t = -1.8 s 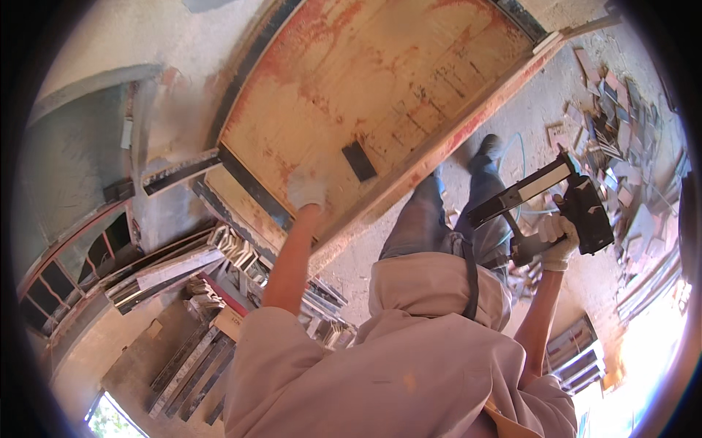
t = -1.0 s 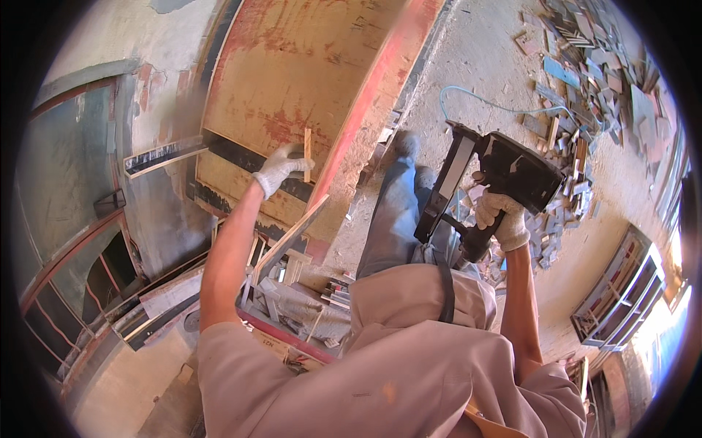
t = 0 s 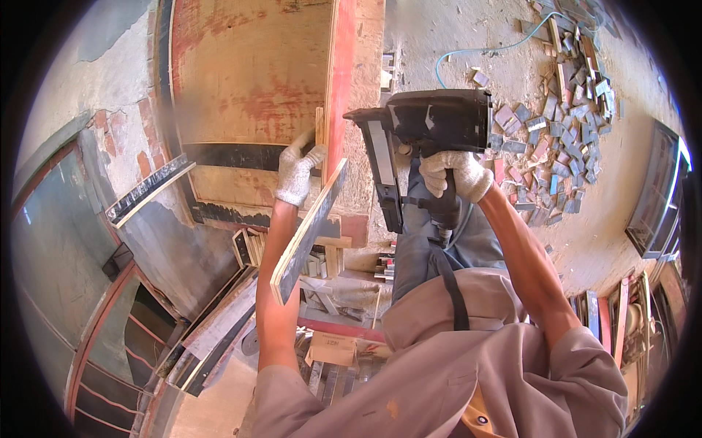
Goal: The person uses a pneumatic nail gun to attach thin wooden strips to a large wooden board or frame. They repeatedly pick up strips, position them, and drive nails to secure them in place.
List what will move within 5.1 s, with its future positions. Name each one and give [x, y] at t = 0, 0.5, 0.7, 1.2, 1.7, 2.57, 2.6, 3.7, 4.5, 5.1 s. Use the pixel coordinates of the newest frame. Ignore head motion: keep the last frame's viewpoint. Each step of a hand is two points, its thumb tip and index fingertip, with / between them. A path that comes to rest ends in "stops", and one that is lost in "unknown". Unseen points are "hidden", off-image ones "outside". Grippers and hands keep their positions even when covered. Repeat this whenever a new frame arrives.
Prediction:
black pneumatic nail gun: [422, 137] [413, 146] [416, 147] [419, 154] [417, 164] [578, 102] [582, 97] hidden hidden hidden
left hand: [324, 144]/[318, 127] [336, 151]/[307, 147] [335, 148]/[307, 149] [335, 161]/[306, 161] [327, 165]/[302, 164] [333, 159]/[312, 158] [335, 159]/[312, 159] outside/[382, 1] outside [464, 201]/[462, 191]
right hand: [428, 162]/[448, 171] [412, 167]/[429, 181] [408, 171]/[423, 184] [408, 178]/[423, 189] [405, 184]/[422, 195] [551, 135]/[544, 103] [555, 129]/[550, 100] unknown

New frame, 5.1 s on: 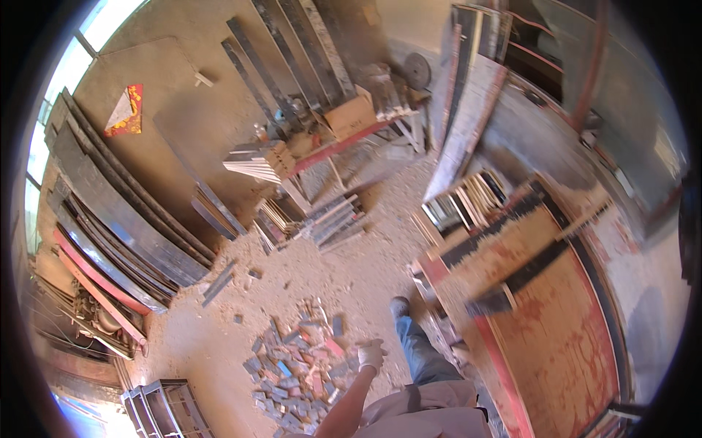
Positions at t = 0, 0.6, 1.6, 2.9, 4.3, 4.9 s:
long black plywood strip: [283, 55] [283, 55] [251, 16] [479, 275] hidden hidden
long dark plywood strip: [261, 71] [261, 71] [261, 71] hidden [244, 65] outside
left hand: [378, 339]/[382, 342] [298, 114]/[287, 116] [271, 32]/[263, 33] [414, 182]/[411, 188] [261, 75]/[252, 79] [394, 25]/[398, 15]
right hand: [457, 377]/[471, 373] [395, 152]/[408, 149] [393, 117]/[408, 118] [478, 275]/[480, 276] [440, 165]/[442, 170] [388, 94]/[405, 95]

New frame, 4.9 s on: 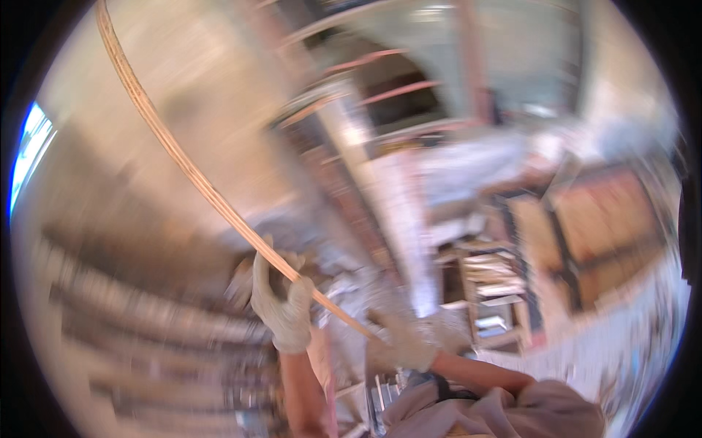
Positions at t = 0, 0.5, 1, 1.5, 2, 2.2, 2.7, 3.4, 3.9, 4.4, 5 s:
long dark plywood strip: [219, 203] [565, 257] [548, 247] [604, 228] [578, 220] [554, 236] [604, 198] stops
small black plywood block: hidden hidden hidden hidden hidden hidden [543, 405] [543, 405] [543, 405] [545, 403] [525, 437]
small black plywood block: hidden hidden hidden hidden hidden hidden [511, 437] [511, 437] [511, 437] [504, 431] [503, 422]
left hand: [311, 279]/[273, 243] [500, 346]/[502, 323] [487, 279]/[489, 281] [608, 242]/[604, 234] [563, 232]/[562, 233] [498, 247]/[498, 252] [560, 216]/[560, 220] [535, 365]/[534, 362] [544, 392]/[554, 374] [537, 394]/[538, 390] [515, 426]/[521, 421]
right hand: [378, 336]/[382, 311] [572, 263]/[549, 259] [548, 291]/[534, 301] outside [459, 437]/[452, 435] outside outside outside [498, 422]/[492, 429] [496, 418]/[490, 419] [501, 414]/[493, 416]

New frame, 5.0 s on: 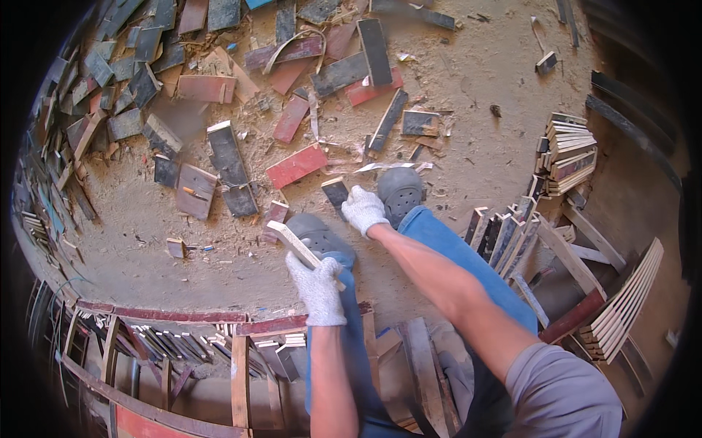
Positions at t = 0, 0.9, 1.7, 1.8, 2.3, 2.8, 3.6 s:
small black plywood block: [298, 247] [243, 265] [295, 240] [283, 243] [300, 193] [262, 391] outside
small black plywood block: [338, 197] [341, 201] [302, 194] [302, 194] [305, 180] [272, 362] outside
red plywood block: [373, 87] [373, 87] [373, 87] [373, 87] [375, 91] [393, 312] outside
small brown plywood piece: hidden [342, 192] [360, 111] [365, 111] [388, 112] [427, 324] outside
dark gray plywood offcut: [374, 53] [374, 53] [374, 53] [379, 38] [393, 34] [393, 34] hidden
left hand: [332, 262]/[305, 242] [292, 253]/[274, 254] [337, 252]/[318, 240] [327, 249]/[309, 239] [314, 204]/[282, 193] [309, 363]/[294, 308] outside
right hand: [339, 207]/[355, 198] [339, 199]/[353, 186] [357, 121]/[350, 100] [391, 89]/[388, 75] [393, 106]/[391, 97] [410, 343]/[417, 313] outside

